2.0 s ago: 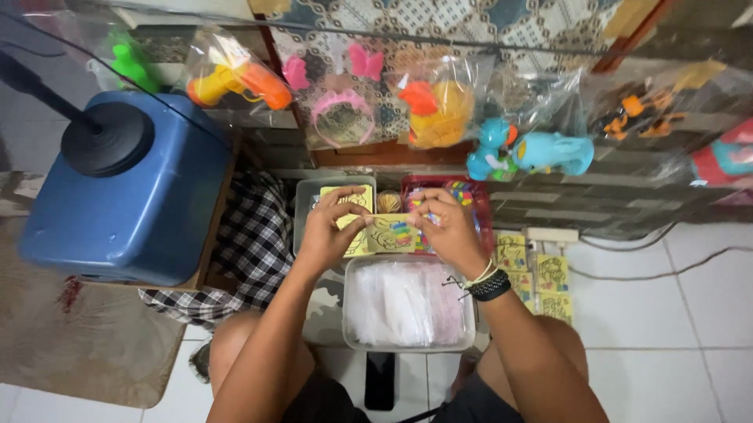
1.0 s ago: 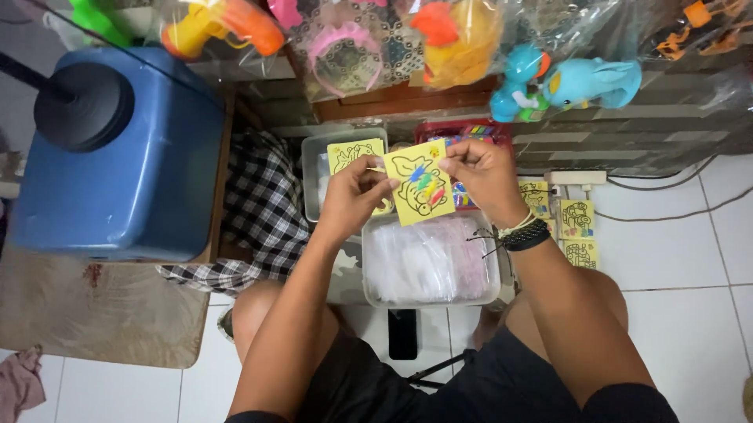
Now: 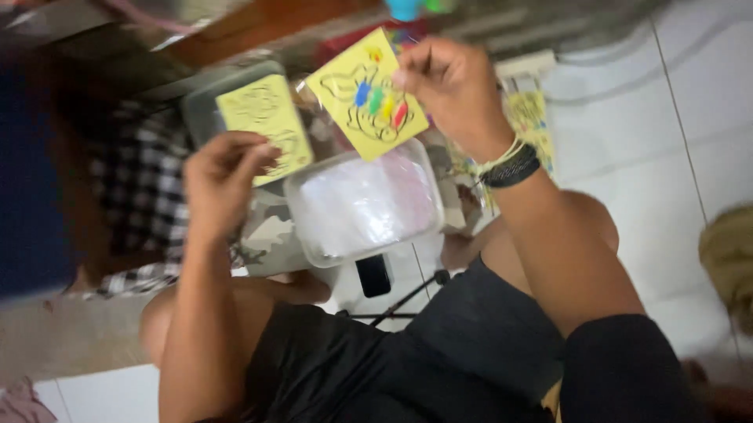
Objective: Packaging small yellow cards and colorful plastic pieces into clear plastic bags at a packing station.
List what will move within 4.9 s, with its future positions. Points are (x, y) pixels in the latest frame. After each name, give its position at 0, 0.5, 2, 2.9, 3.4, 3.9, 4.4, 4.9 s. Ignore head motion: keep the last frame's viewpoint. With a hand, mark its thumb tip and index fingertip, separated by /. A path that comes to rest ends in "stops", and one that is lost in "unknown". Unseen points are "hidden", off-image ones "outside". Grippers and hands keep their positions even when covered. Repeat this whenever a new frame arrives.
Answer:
bagged yellow fish card with colorful pieces: (367, 96) (582, 53) (530, 110) (524, 112) stops
clear plastic bag: hidden hidden hidden (354, 189) (351, 186) (365, 166) (335, 164) (305, 140)
left hand: (271, 147)/(266, 144) (265, 125)/(262, 126) (360, 199)/(358, 175) (335, 205)/(333, 197) (333, 206)/(333, 193) (316, 203)/(319, 177) (330, 182)/(335, 162) (308, 167)/(305, 150)
right hand: (394, 73)/(399, 76) (595, 52)/(596, 59) (515, 125)/(514, 128) (366, 187)/(366, 161) (367, 178)/(365, 164) (384, 131)/(378, 128) (331, 140)/(323, 132) (313, 158)/(302, 115)

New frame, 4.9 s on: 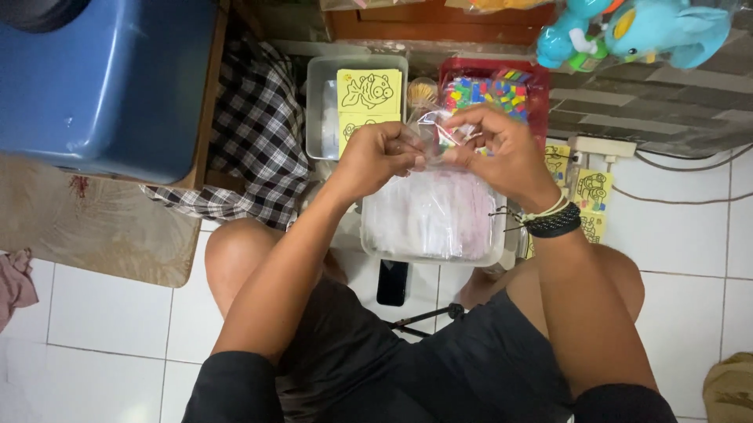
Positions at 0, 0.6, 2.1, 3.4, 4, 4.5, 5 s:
clear plastic bag: (433, 139) (334, 54) (326, 43) (319, 49) (337, 62) (423, 116) (440, 126)
yellow car card: (356, 130) (356, 130) (356, 130) (358, 136) (453, 101) (536, 39) (501, 53)
left hand: (420, 163)/(422, 146) (347, 80)/(336, 73) (331, 68)/(323, 58) (323, 65)/(313, 56) (344, 84)/(339, 77) (419, 126)/(413, 124) (430, 139)/(431, 129)
right hand: (441, 157)/(448, 116) (431, 151)/(428, 146) (374, 116)/(379, 128) (400, 132)/(349, 99) (472, 102)/(504, 69) (551, 57)/(592, 36) (519, 67)/(550, 50)

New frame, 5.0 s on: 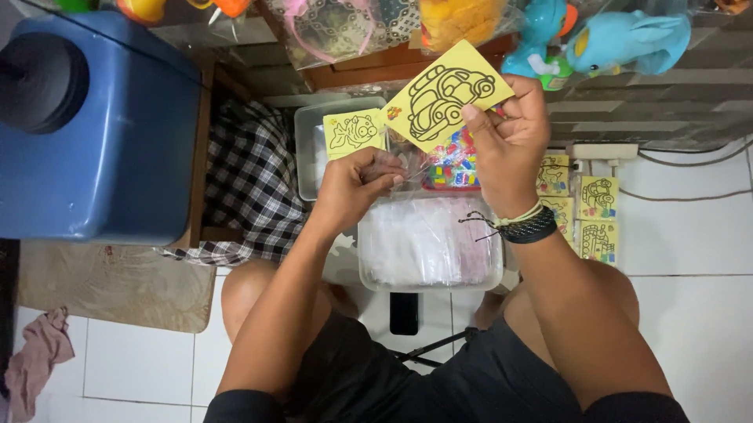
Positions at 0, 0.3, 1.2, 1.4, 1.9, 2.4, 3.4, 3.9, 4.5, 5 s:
clear plastic bag: (408, 165) (399, 170) (401, 180) (404, 176) (391, 162) (376, 183) (411, 176) (356, 129) (342, 128) (352, 127)
yellow car card: (447, 96) (434, 103) (414, 133) (406, 143) (384, 169) (370, 195) (403, 184) (352, 145) (336, 142) (346, 141)
left hand: (401, 178)/(400, 168) (394, 176)/(397, 167) (395, 182)/(395, 173) (392, 181)/(391, 176) (392, 175)/(389, 169) (388, 181)/(391, 163) (396, 183)/(403, 161) (349, 142)/(342, 143) (333, 141)/(331, 133) (348, 142)/(341, 122)
right hand: (466, 106)/(491, 88) (458, 111)/(485, 73) (443, 126)/(453, 92) (444, 124)/(445, 106) (413, 153)/(413, 146) (403, 169)/(396, 174) (428, 163)/(424, 158) (482, 156)/(475, 151) (485, 164)/(482, 168) (481, 120)/(486, 106)

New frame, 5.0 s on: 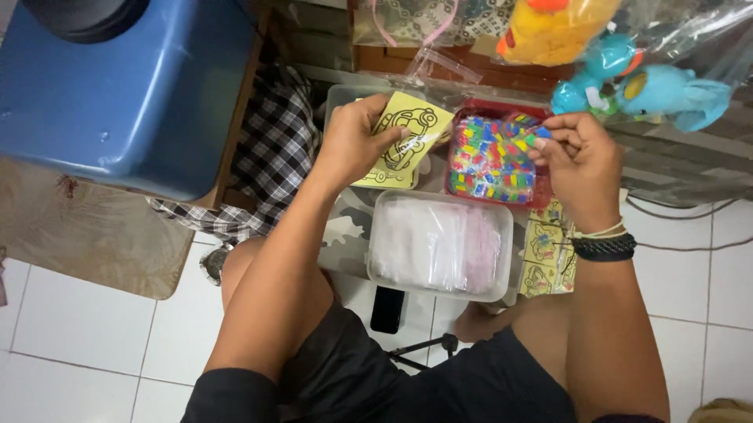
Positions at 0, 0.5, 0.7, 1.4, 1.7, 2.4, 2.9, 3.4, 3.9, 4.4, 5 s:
clear plastic bag: (416, 118) (439, 157) (446, 161) (458, 175) (459, 169) (460, 173) (465, 162) (445, 149) (410, 106) (399, 106) (388, 104)
yellow car card: (409, 130) (432, 167) (436, 171) (450, 184) (448, 180) (451, 184) (459, 170) (436, 157) (402, 121) (391, 119) (383, 119)
strip of colorful plastic pieces: (527, 139) (519, 138) (507, 149) (464, 167) (466, 165) (465, 175) (470, 178) (441, 164) (408, 130) (396, 128) (389, 130)
left hand: (410, 132)/(406, 109) (424, 168)/(424, 147) (428, 171)/(430, 155) (454, 180)/(452, 167) (456, 173)/(453, 160) (451, 164)/(453, 169) (446, 152)/(450, 164) (426, 145)/(430, 142) (388, 105)/(383, 115) (380, 103)/(372, 118) (370, 101)/(380, 95)
right hand: (542, 138)/(550, 125) (536, 133)/(546, 125) (515, 144)/(520, 136) (479, 159)/(485, 147) (480, 157)/(484, 148) (478, 154)/(481, 157) (487, 148)/(490, 148) (495, 144)/(499, 140) (443, 149)/(443, 130) (430, 143)/(424, 140) (449, 127)/(447, 120)

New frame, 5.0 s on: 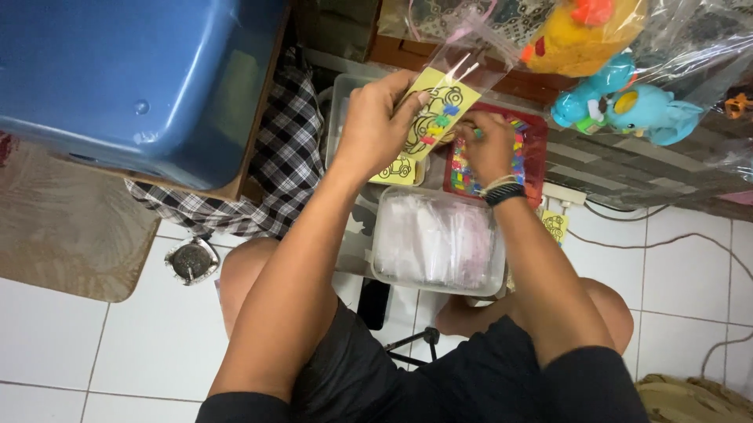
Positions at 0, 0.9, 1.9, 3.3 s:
clear plastic bag: (441, 99) (482, 159) (501, 165) (506, 165)
yellow car card: (433, 113) (473, 167) (482, 175) (504, 170)
strip of colorful plastic pieces: (439, 125) (475, 178) (491, 186) (503, 182)
small wooden stick: (454, 129) (565, 148) hidden hidden
left hand: (424, 94)/(432, 89) (471, 160)/(472, 149) (483, 164)/(488, 153) (514, 138)/(523, 133)
right hand: (462, 126)/(460, 119) (585, 142)/(591, 143) (555, 156)/(541, 140) (531, 146)/(532, 140)

